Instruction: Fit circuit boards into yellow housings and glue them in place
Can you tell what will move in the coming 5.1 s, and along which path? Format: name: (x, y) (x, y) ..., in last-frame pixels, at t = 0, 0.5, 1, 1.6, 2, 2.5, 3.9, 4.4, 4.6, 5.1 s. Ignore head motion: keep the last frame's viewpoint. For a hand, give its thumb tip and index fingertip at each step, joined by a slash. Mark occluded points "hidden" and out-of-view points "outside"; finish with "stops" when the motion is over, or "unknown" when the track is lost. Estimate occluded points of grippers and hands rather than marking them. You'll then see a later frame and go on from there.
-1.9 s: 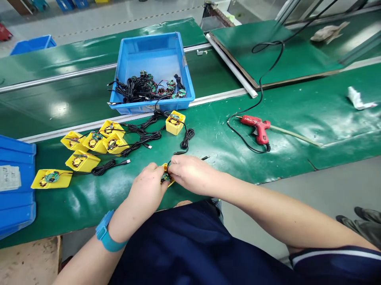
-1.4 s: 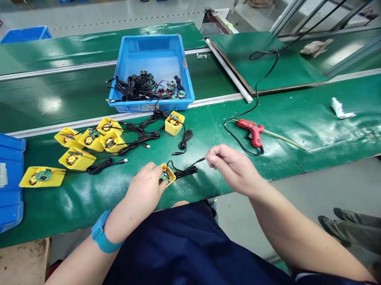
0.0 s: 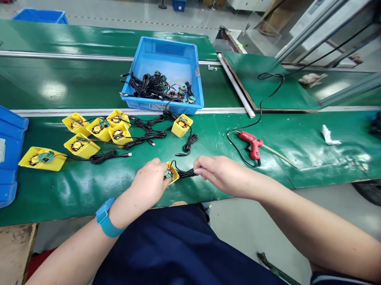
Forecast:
yellow housing with circuit board and black cable: (171, 173) (169, 173) (169, 174) (171, 174) (169, 173) (171, 172) (176, 170) (177, 170) stops
right hand: (198, 170)/(201, 177) (235, 188)/(237, 192) (179, 177)/(184, 183) (246, 215)/(247, 217) (196, 164)/(188, 159) (178, 162)/(176, 166) (189, 167)/(188, 174) (188, 154)/(187, 171) (190, 165)/(191, 173) (203, 136)/(200, 147)

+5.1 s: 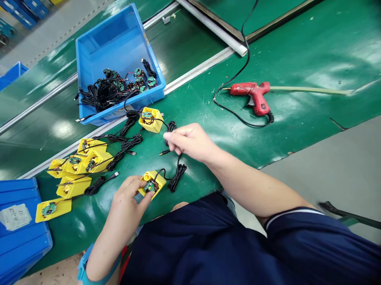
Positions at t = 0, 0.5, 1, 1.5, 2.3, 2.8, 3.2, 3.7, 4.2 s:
yellow housing with circuit board and black cable: (152, 185) (151, 186) (148, 188) (148, 189) (146, 191) (150, 196) (150, 198) (141, 205) (140, 205)
left hand: (150, 190)/(146, 187) (150, 191)/(149, 189) (148, 195)/(148, 185) (151, 203)/(146, 189) (155, 203)/(136, 178) (162, 209)/(145, 173) (154, 206)/(152, 178) (145, 215)/(135, 186) (150, 215)/(123, 191)
right hand: (162, 136)/(168, 147) (164, 156)/(156, 147) (160, 207)/(152, 191) (160, 206)/(148, 190) (194, 180)/(187, 163) (180, 178)/(174, 173) (179, 178)/(176, 172) (160, 185)/(161, 181) (159, 186)/(163, 181)

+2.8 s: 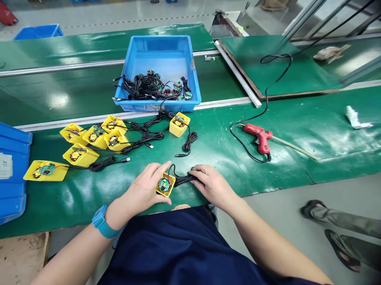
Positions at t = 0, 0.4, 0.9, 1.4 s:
yellow housing with circuit board and black cable: (165, 185) (165, 188) (154, 190) (153, 191)
left hand: (169, 202)/(171, 162) (162, 196)/(175, 169) (152, 203)/(157, 171) (155, 205)/(143, 172)
right hand: (193, 180)/(187, 174) (193, 178)/(189, 174) (174, 179)/(173, 177) (173, 180)/(174, 177)

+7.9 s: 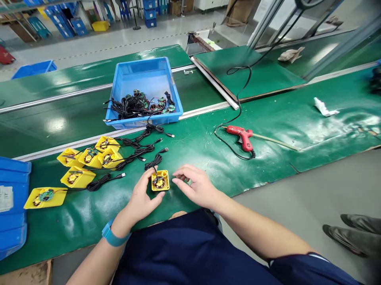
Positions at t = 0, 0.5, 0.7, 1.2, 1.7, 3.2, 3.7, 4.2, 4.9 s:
yellow housing with circuit board and black cable: (160, 180) (161, 184) (162, 190) (163, 189) (162, 190) (162, 190) (162, 190) (164, 191) (162, 186)
left hand: (161, 190)/(156, 170) (167, 193)/(159, 174) (171, 195)/(160, 178) (174, 201)/(161, 177) (176, 203)/(158, 177) (171, 200)/(160, 177) (170, 202)/(162, 174) (173, 201)/(161, 174) (163, 195)/(158, 176)
right hand: (175, 178)/(173, 177) (168, 182)/(162, 184) (163, 192)/(162, 185) (171, 184)/(169, 183) (173, 183)/(166, 183) (170, 189)/(166, 183) (173, 193)/(165, 185) (174, 197)/(167, 188) (166, 185)/(162, 183)

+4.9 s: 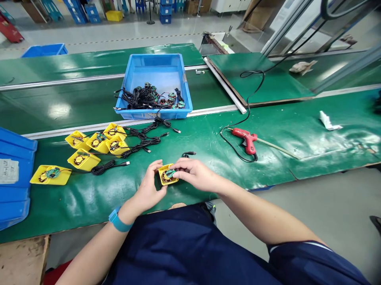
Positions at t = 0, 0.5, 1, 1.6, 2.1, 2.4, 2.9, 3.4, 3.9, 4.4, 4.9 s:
left hand: (166, 185)/(163, 166) (165, 179)/(165, 177) stops
right hand: (172, 173)/(167, 172) (167, 172)/(161, 171) (166, 169)/(160, 168) (169, 171)/(163, 168) (172, 170)/(164, 168) (176, 174)/(169, 169) (171, 169)/(164, 166) stops

